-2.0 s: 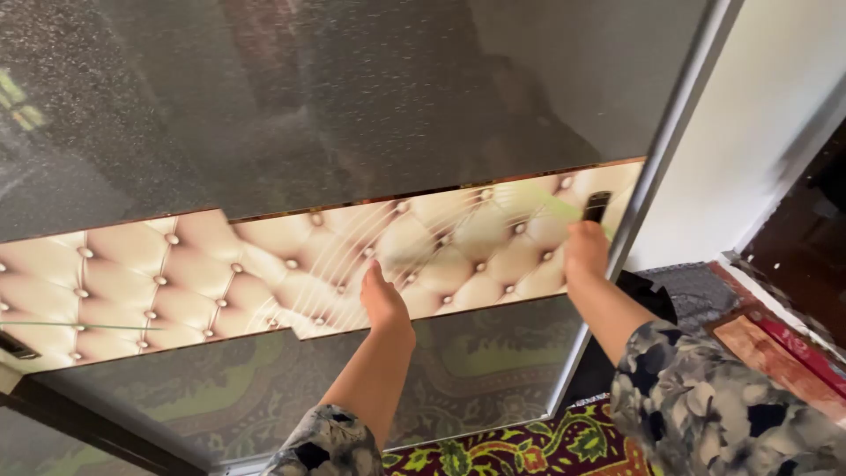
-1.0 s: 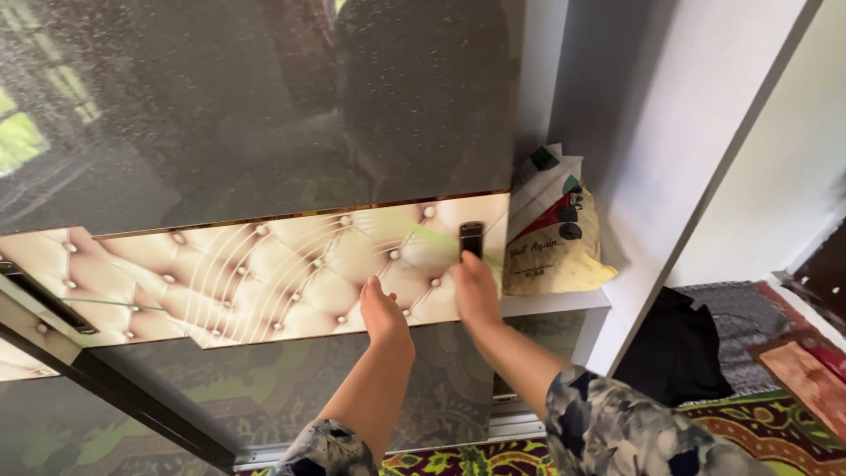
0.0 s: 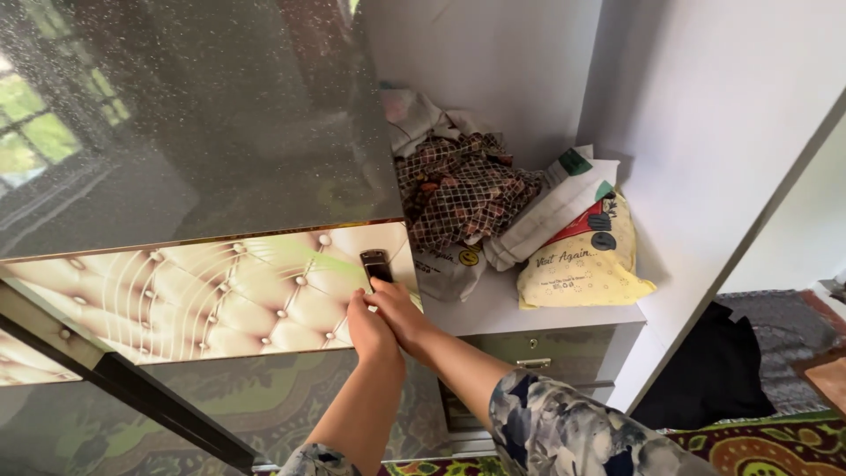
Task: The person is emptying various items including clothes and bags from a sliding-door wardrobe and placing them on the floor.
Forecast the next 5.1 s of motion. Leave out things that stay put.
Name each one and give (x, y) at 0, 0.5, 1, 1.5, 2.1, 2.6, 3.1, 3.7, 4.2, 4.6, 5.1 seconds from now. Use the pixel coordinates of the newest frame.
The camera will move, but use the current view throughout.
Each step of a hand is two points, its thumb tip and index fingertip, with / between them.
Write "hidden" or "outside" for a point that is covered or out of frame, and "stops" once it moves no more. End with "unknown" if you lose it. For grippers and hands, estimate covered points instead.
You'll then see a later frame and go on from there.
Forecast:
grey sliding wardrobe door with tufted-pattern band: (218, 294) (175, 304) (172, 302) (175, 309) (210, 294) stops
white bag with green stripe and logo: (553, 209) (553, 209) (553, 209) (553, 209) (553, 209) (553, 209) (553, 209) (553, 209) (573, 190) (570, 202) (559, 206)
left hand: (356, 293)/(371, 286) (360, 265)/(330, 261) (370, 246)/(297, 223) (372, 250)/(304, 232) (484, 272)/(462, 248) (509, 251)/(493, 249) (522, 251)/(512, 255) (549, 248)/(537, 259) (570, 217)/(557, 223) (576, 220)/(556, 201) (544, 221)/(519, 233)
right hand: (370, 291)/(369, 281) (346, 283)/(322, 290) (382, 261)/(365, 265) (433, 337)/(428, 317) (566, 289)/(558, 291) (596, 232)/(584, 247) (605, 211)/(631, 204) (583, 215)/(628, 213) (591, 196)/(629, 167) (589, 168)/(616, 189) (575, 183)/(598, 197)

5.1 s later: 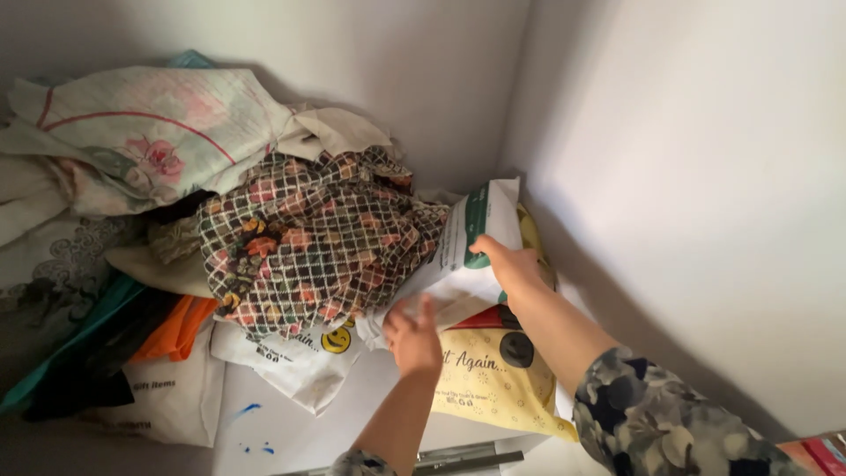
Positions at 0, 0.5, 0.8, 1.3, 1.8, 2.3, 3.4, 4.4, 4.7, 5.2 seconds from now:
white bag with green stripe and logo: (456, 262) (480, 262) (481, 270) (491, 247) (431, 293) (360, 445) outside outside outside outside
left hand: (427, 296)/(396, 301) (384, 298)/(397, 323) (382, 303)/(403, 325) (371, 271)/(396, 269) (341, 306)/(367, 305) outside outside outside outside outside
right hand: (473, 246)/(510, 256) (529, 257)/(554, 263) (548, 267)/(565, 266) (599, 255)/(574, 242) (554, 267)/(530, 261) (478, 324)/(456, 321) outside outside outside outside

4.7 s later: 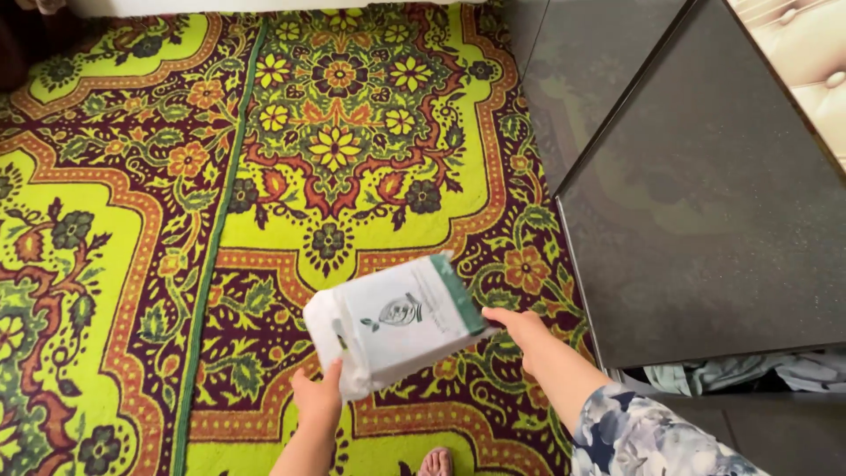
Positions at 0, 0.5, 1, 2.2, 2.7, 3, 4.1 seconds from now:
white bag with green stripe and logo: (397, 321) (371, 324) stops
left hand: (336, 362)/(298, 370) (391, 317)/(376, 327) (492, 261)/(491, 280) outside outside outside outside
right hand: (484, 311)/(508, 319) (496, 306)/(512, 317) (595, 294)/(589, 306) outside outside outside outside

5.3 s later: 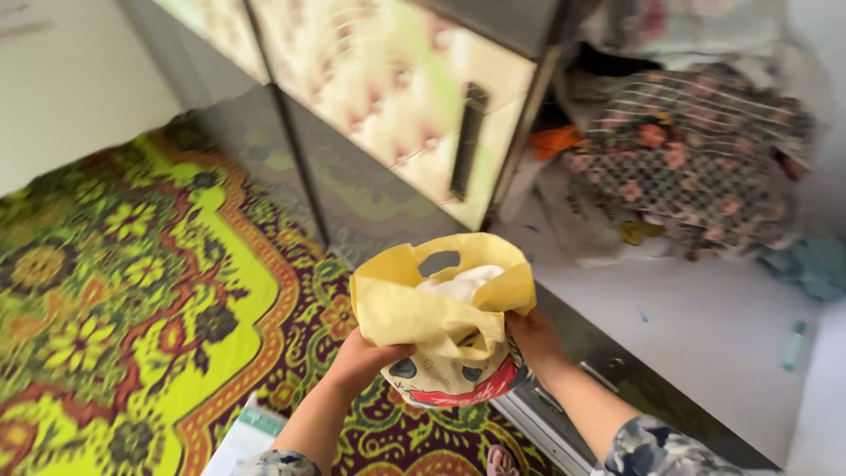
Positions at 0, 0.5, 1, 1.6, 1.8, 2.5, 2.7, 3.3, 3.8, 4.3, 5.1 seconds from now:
yellow Thank You bag: (444, 324) (383, 382) (344, 441) (263, 417) stops
dark checked floral garment: (690, 156) (690, 156) (690, 156) (690, 156) (690, 156) (690, 156) (690, 156) (672, 178) (680, 182) (684, 172) (672, 181)
left hand: (410, 350)/(412, 325) (327, 421)/(320, 402) outside (170, 467)/(182, 462) (221, 400)/(226, 405) (503, 281)/(498, 282) (583, 269)/(568, 268) (667, 198)/(623, 149) (663, 210)/(629, 143) (673, 154)/(680, 142) (641, 156)/(632, 144)
right hand: (508, 311)/(502, 303) (398, 318)/(388, 315) (336, 373)/(337, 370) (270, 375)/(288, 367) (310, 344)/(324, 343) (567, 289)/(562, 292) (639, 275)/(635, 276) (717, 178)/(730, 194) (741, 173)/(743, 153) (755, 166)/(792, 162) (672, 106)/(722, 77)

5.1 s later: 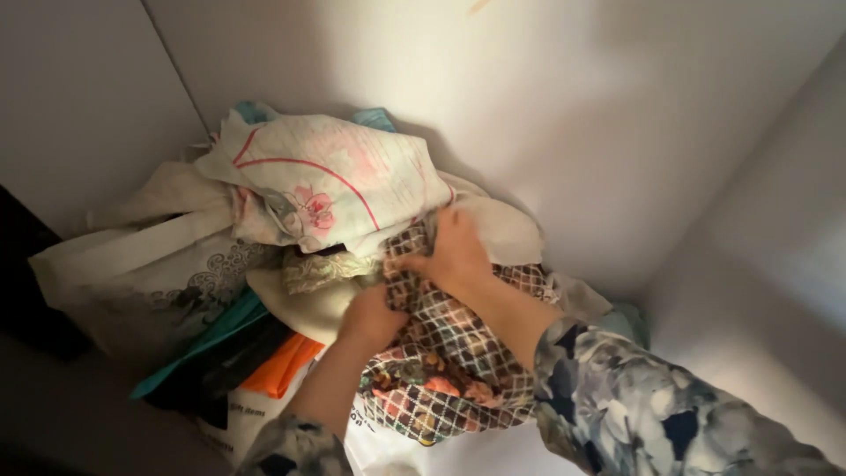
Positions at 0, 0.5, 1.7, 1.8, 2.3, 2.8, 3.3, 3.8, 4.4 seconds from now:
dark checked floral garment: (452, 337) (452, 339) (473, 364) (469, 371) (420, 463) outside outside outside outside
white cloth with pink flower print: (333, 181) (338, 182) (443, 338) (435, 353) outside outside hidden outside outside
left hand: (407, 322)/(396, 304) (397, 274)/(372, 241) (453, 384)/(446, 315) (457, 392)/(450, 341) outside/(409, 447) outside outside outside outside
right hand: (401, 267)/(439, 210) (405, 237)/(402, 235) (475, 302)/(463, 298) (473, 304)/(465, 301) (388, 443)/(357, 416) outside outside outside outside

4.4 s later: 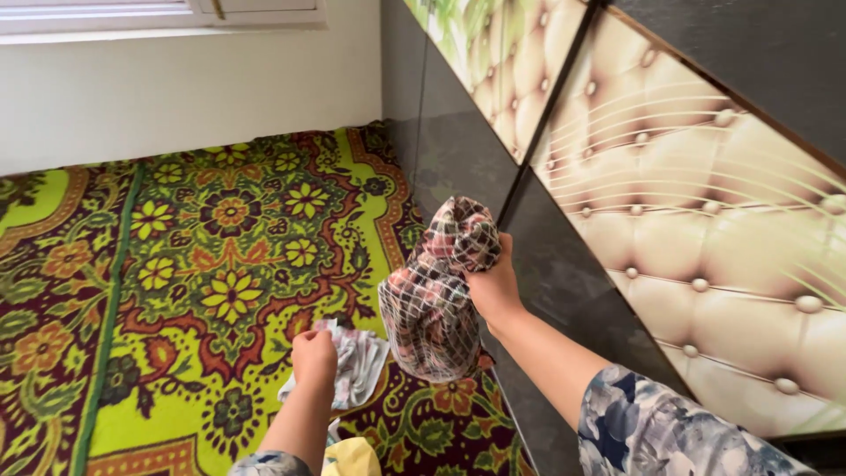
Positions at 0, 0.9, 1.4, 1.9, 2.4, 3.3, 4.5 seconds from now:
dark checked floral garment: (439, 291) (368, 328) stops
left hand: (327, 330)/(314, 334) (460, 326)/(452, 323) (600, 451)/(589, 450) outside outside outside outside
right hand: (454, 256)/(480, 236) (508, 341)/(509, 328) outside outside outside outside outside

